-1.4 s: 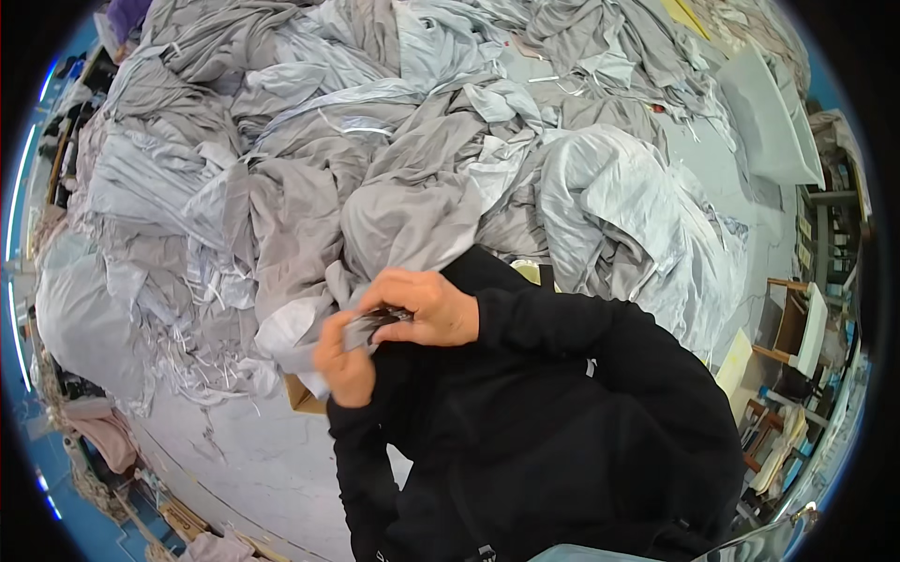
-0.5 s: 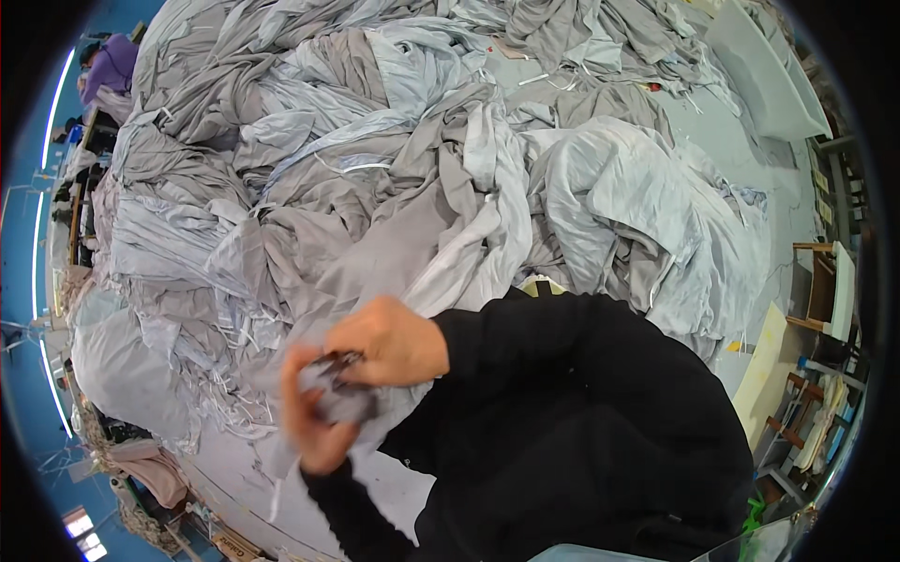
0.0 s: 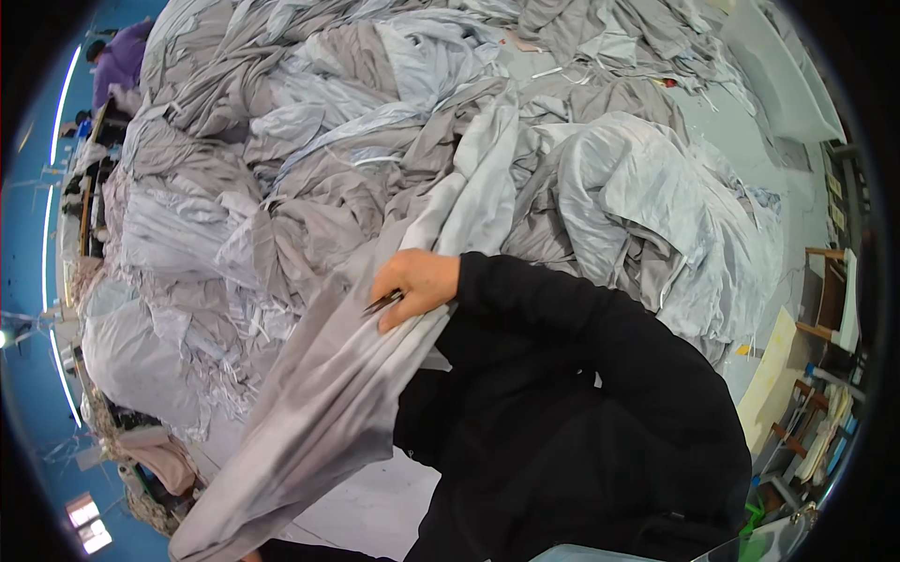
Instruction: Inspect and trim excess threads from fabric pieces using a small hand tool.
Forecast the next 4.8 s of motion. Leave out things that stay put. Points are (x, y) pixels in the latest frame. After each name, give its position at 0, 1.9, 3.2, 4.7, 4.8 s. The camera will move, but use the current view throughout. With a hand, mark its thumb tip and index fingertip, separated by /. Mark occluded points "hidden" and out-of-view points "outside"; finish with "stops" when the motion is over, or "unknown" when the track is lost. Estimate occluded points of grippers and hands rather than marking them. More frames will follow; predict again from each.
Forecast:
grey and pale blue fabric cover: (352, 365) (362, 309) (380, 329) (241, 265) (261, 267)
small black thread snips: (384, 301) hidden (497, 226) hidden hidden
left hand: (198, 526)/(182, 512) (239, 414)/(198, 379) (296, 390)/(280, 372) (104, 392)/(99, 401) (167, 520)/(165, 523)
right hand: (392, 324)/(384, 302) (192, 209)/(218, 185) (482, 244)/(486, 232) unknown

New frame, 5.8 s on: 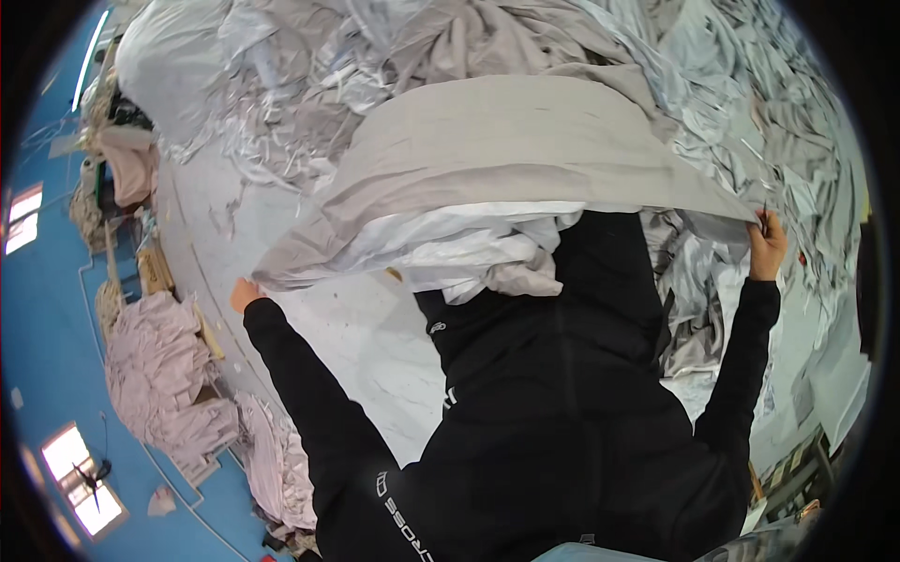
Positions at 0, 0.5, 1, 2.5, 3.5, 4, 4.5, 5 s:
grey and pale blue fabric cover: (492, 169) (543, 145) (501, 166) (502, 152) (483, 177) (477, 158) (478, 171) (488, 183)
small black thread snips: (764, 222) (687, 220) hidden (512, 180) (528, 186) (567, 195) (521, 179) (481, 155)
left hand: (276, 265)/(279, 267) (633, 199)/(633, 167) (369, 192)/(383, 182) (475, 205)/(466, 178) (377, 219)/(359, 191) (478, 223)/(506, 201) (434, 195)/(425, 175) (432, 186)/(417, 171)
right hand: (757, 227)/(763, 214) (660, 217)/(665, 199) (609, 198)/(620, 162) (496, 203)/(493, 197) (510, 203)/(510, 202) (534, 209)/(540, 214) (505, 185)/(507, 184) (464, 176)/(464, 178)

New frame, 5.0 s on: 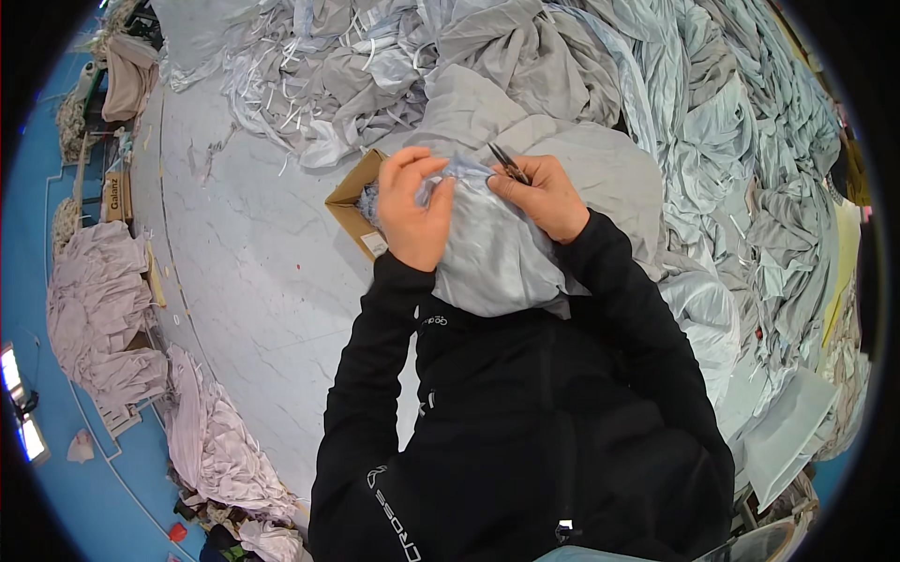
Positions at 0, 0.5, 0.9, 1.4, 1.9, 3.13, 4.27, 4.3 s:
grey and pale blue fabric cover: (513, 197) (516, 195) (504, 200) (506, 174) (506, 176) (507, 169) (530, 177) (528, 178)
small black thread snips: (510, 166) (515, 164) (521, 162) (491, 188) (488, 186) (493, 187) (523, 196) (523, 196)
left hand: (453, 184)/(443, 164) (473, 186)/(466, 182) (409, 188)/(412, 195) (403, 172)/(408, 179) (330, 187)/(323, 192) (364, 177)/(370, 187) (475, 191)/(473, 186) (469, 189)/(467, 187)
right hand: (488, 183)/(484, 184) (496, 180)/(488, 181) (499, 176)/(493, 182) (484, 203)/(482, 169) (478, 199)/(481, 175) (480, 195)/(487, 190) (505, 207)/(505, 200) (504, 207)/(505, 200)

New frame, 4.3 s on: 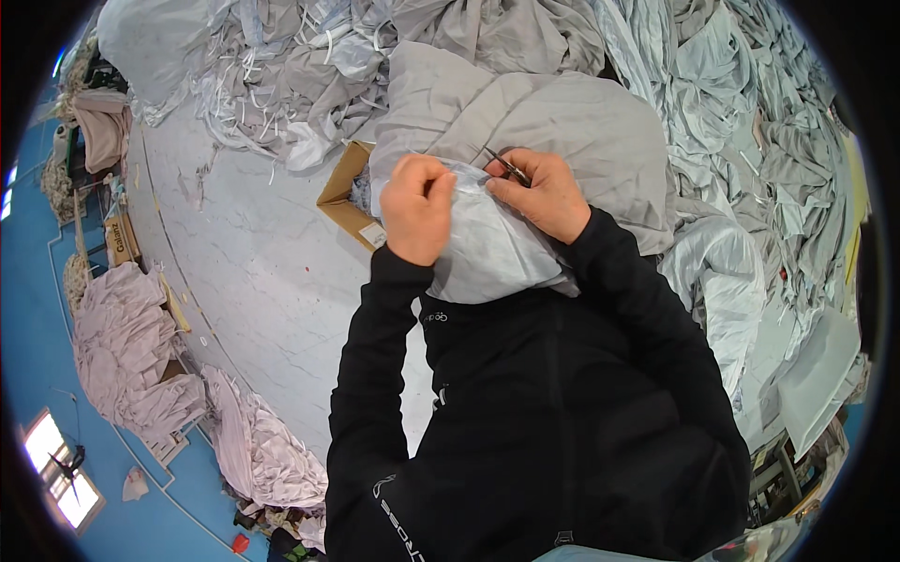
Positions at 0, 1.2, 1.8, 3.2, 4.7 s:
grey and pale blue fabric cover: (513, 148) (546, 174) (545, 179) (516, 193) (500, 184)
small black thread snips: (510, 169) (602, 242) (610, 224) (647, 233) (726, 191)
left hand: (448, 174)/(445, 172) (544, 230)/(550, 211) (567, 229)/(568, 228) (272, 237)/(272, 243) (325, 245)/(326, 248)
right hand: (491, 185)/(492, 176) (595, 247)/(595, 228) (591, 238)/(587, 238) (625, 242)/(622, 230) (677, 208)/(680, 186)

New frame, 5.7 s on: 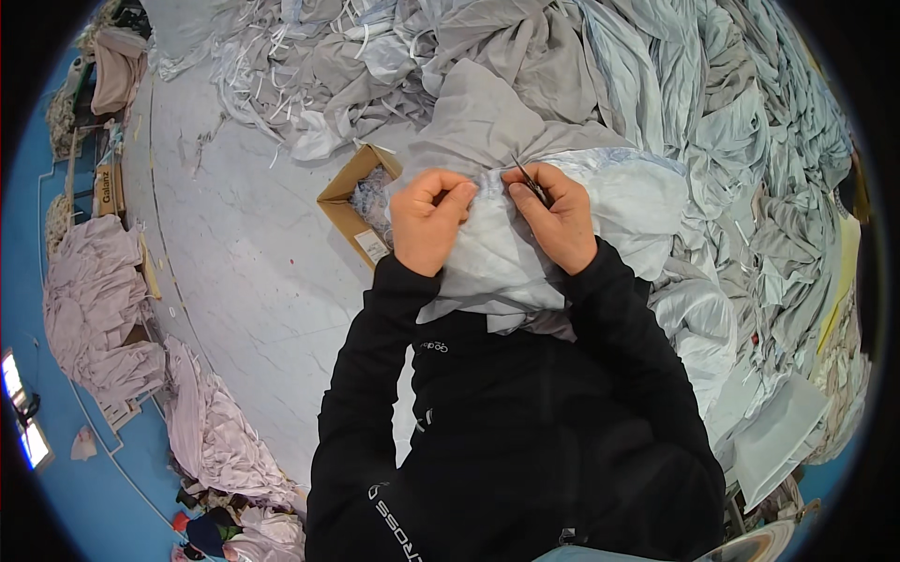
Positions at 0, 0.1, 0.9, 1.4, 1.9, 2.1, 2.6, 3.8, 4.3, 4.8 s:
grey and pale blue fabric cover: (513, 190) (512, 190) (512, 184) (507, 180) (499, 185) (496, 184) (495, 182) (487, 195) (503, 195) (510, 187)
small black thread snips: (533, 184) (527, 190) (484, 202) (498, 196) (482, 205) (470, 208) (466, 208) (515, 200) (548, 176) (514, 194)
left hand: (469, 188)/(466, 186) (461, 186)/(464, 192) (458, 192)/(453, 198) (437, 193)/(436, 195) (448, 198)/(442, 201) (445, 198)/(441, 203) unknown
right hand: (514, 188)/(508, 177) (511, 195)/(507, 176) (496, 215)/(493, 193) (505, 207)/(504, 185) (493, 218)/(491, 193) (485, 221)/(480, 198) (480, 220)/(477, 200) (509, 209)/(508, 184) (536, 182)/(539, 161) (514, 208)/(520, 185)

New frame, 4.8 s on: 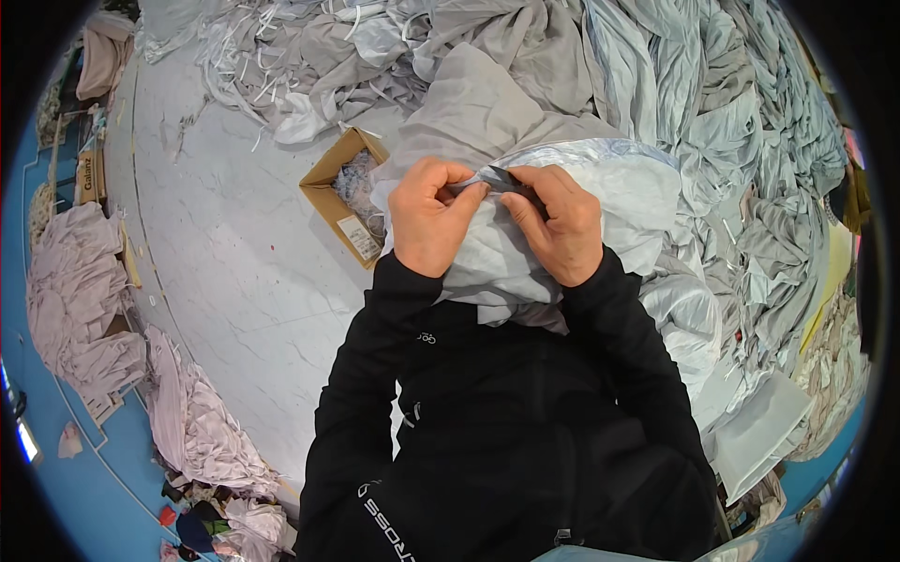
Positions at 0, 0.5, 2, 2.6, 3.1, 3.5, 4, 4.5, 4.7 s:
grey and pale blue fabric cover: (506, 176) (510, 169) (511, 182) (502, 196) (503, 204) (495, 205) (501, 208) (497, 192) (496, 191)
small black thread snips: (510, 183) (501, 187) (549, 199) (592, 216) (583, 228) (577, 232) (565, 235) (486, 202) (485, 201)
left hand: (480, 189)/(469, 179) (480, 186)/(477, 179) (483, 193)/(484, 194) (422, 214)/(425, 213) (447, 222)/(434, 202) (399, 201)/(391, 205) (447, 203)/(453, 228) (448, 202)/(457, 216) (450, 205)/(456, 215)
right hand: (510, 197)/(517, 174) (507, 196)/(510, 177) (530, 202)/(534, 180) (572, 209)/(572, 195) (571, 224)/(577, 218) (567, 231)/(573, 224) (559, 236)/(562, 225) (481, 216)/(478, 190) (483, 213)/(479, 190)

